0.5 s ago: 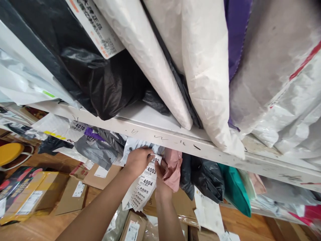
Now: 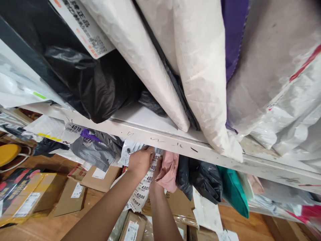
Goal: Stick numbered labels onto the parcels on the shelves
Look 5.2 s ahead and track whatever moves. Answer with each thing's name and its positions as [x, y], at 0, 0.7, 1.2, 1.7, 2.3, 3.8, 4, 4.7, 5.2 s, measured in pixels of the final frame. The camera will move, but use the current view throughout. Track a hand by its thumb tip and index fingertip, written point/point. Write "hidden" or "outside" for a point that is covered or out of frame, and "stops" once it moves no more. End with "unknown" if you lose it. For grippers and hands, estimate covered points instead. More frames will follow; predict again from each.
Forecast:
strip of numbered labels: [144, 187] [153, 223] [160, 200] [155, 199] [177, 227] [179, 201] [178, 205] [199, 237] [213, 220]
label 4003: hidden [155, 207] [164, 183] [160, 175] [157, 174] stops
label 4004: hidden [152, 225] [161, 196] [157, 189] [182, 206] [181, 180] [183, 178] [183, 179] hidden
label 4005: hidden hidden [160, 209] [154, 207] [178, 222] [180, 192] [180, 191] [208, 226] [218, 192]
label 4006: hidden hidden [158, 219] [151, 224] [175, 239] [179, 206] [178, 206] [199, 239] [215, 204]
left hand: [152, 154]/[152, 154] [148, 162]/[151, 157] [154, 173]/[161, 173] [153, 169]/[158, 165] [175, 191]/[172, 182] [178, 175]/[179, 175] [178, 174]/[178, 174] [213, 197]/[205, 190] [211, 177]/[202, 177]

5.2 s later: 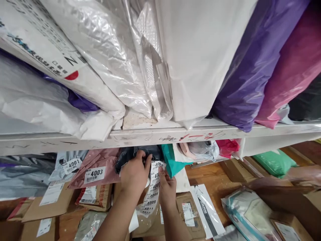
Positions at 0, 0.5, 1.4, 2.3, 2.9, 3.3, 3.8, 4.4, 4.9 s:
strip of numbered labels: [152, 191] [157, 199] [157, 192] [186, 204] [178, 200] [178, 199] [180, 197] [185, 185] [178, 183]
label 4005: [159, 165] [156, 164] [153, 163] [150, 163] hidden hidden hidden hidden hidden
label 4006: [156, 176] hidden hidden [180, 190] [167, 164] [167, 161] [163, 162] [161, 165] [160, 165]
label 4007: hidden hidden hidden [187, 205] [181, 187] [177, 177] [173, 177] [184, 158] [176, 152]
label 4008: hidden hidden hidden hidden hidden hidden [179, 191] [184, 171] [177, 163]
label 4009: [151, 203] [157, 205] hidden hidden [180, 205] [181, 200] [183, 193] [186, 184] [179, 175]
label 4011: hidden [157, 214] hidden hidden [179, 214] [179, 211] [182, 203] [186, 194] [180, 184]
label 4012: hidden hidden hidden hidden [178, 222] [179, 221] hidden hidden [181, 192]
left hand: [150, 156]/[145, 158] [151, 161]/[148, 161] [150, 160]/[149, 161] [142, 184]/[153, 171] [174, 167]/[169, 151] [177, 162]/[172, 157] [168, 159]/[165, 162] [171, 153]/[171, 157] [173, 149]/[170, 151]
right hand: [159, 166]/[157, 168] [157, 164]/[154, 162] unknown

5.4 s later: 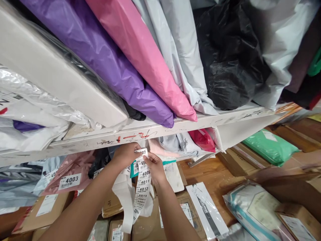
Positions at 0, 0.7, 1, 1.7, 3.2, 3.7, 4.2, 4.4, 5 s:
strip of numbered labels: [143, 182] [147, 194] [159, 200] [156, 177] [163, 172] [166, 173] [198, 172] [194, 169] [194, 168]
label 4008: [142, 163] [144, 166] [159, 179] [155, 147] hidden hidden hidden hidden hidden
label 4009: [144, 174] [148, 175] [160, 192] [158, 157] [161, 141] stops
label 4011: [144, 182] [149, 188] [159, 204] [156, 167] [162, 151] [162, 149] [198, 149] [192, 146] [191, 147]
label 4012: [143, 189] [146, 200] [150, 191] [157, 175] [164, 162] [165, 159] [200, 159] [194, 155] [201, 165]
label 4013: [142, 196] [144, 213] [149, 202] [156, 183] [166, 172] [168, 170] [203, 169] [205, 172] [209, 179]
left hand: [139, 153]/[140, 151] [137, 152]/[137, 156] [131, 156]/[138, 158] [154, 146]/[152, 144] [155, 138]/[153, 142] [155, 139]/[152, 139] [190, 145]/[183, 148] [188, 144]/[185, 143] [188, 140]/[182, 141]
right hand: [143, 156]/[142, 154] [147, 160]/[146, 169] [160, 178]/[160, 179] [158, 147]/[155, 151] [165, 141]/[161, 143] [165, 146]/[168, 156] [203, 152]/[198, 151] [196, 147]/[191, 147] [193, 146]/[192, 152]

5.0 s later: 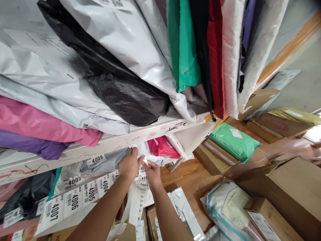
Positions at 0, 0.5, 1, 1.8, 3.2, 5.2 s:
strip of numbered labels: [142, 186] [159, 200] [166, 165] [166, 163] [174, 155] outside
label 4012: [151, 180] [157, 189] [168, 150] hidden hidden [166, 149]
label 4013: [155, 197] [160, 202] [165, 159] [164, 149] [175, 143] [172, 142]
left hand: [141, 153]/[136, 154] [147, 154]/[143, 153] [162, 147]/[164, 144] [163, 147]/[164, 149] [172, 140]/[171, 143] unknown
right hand: [142, 160]/[145, 166] [158, 183]/[157, 188] [168, 149]/[166, 151] [171, 149]/[166, 157] [180, 142]/[176, 145] outside

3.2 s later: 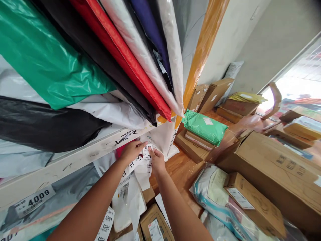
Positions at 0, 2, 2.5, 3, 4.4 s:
strip of numbered labels: [146, 163] outside outside outside hidden
right hand: [149, 147]/[148, 151] outside unknown

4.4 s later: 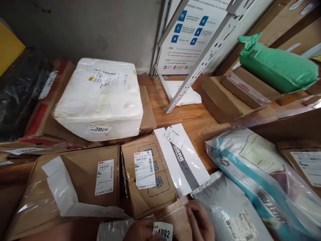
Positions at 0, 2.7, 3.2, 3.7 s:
torn strip of white backing paper: [65, 197] outside outside outside
right hand: [186, 209]/[185, 205] outside [103, 196]/[116, 185] outside/[59, 227]

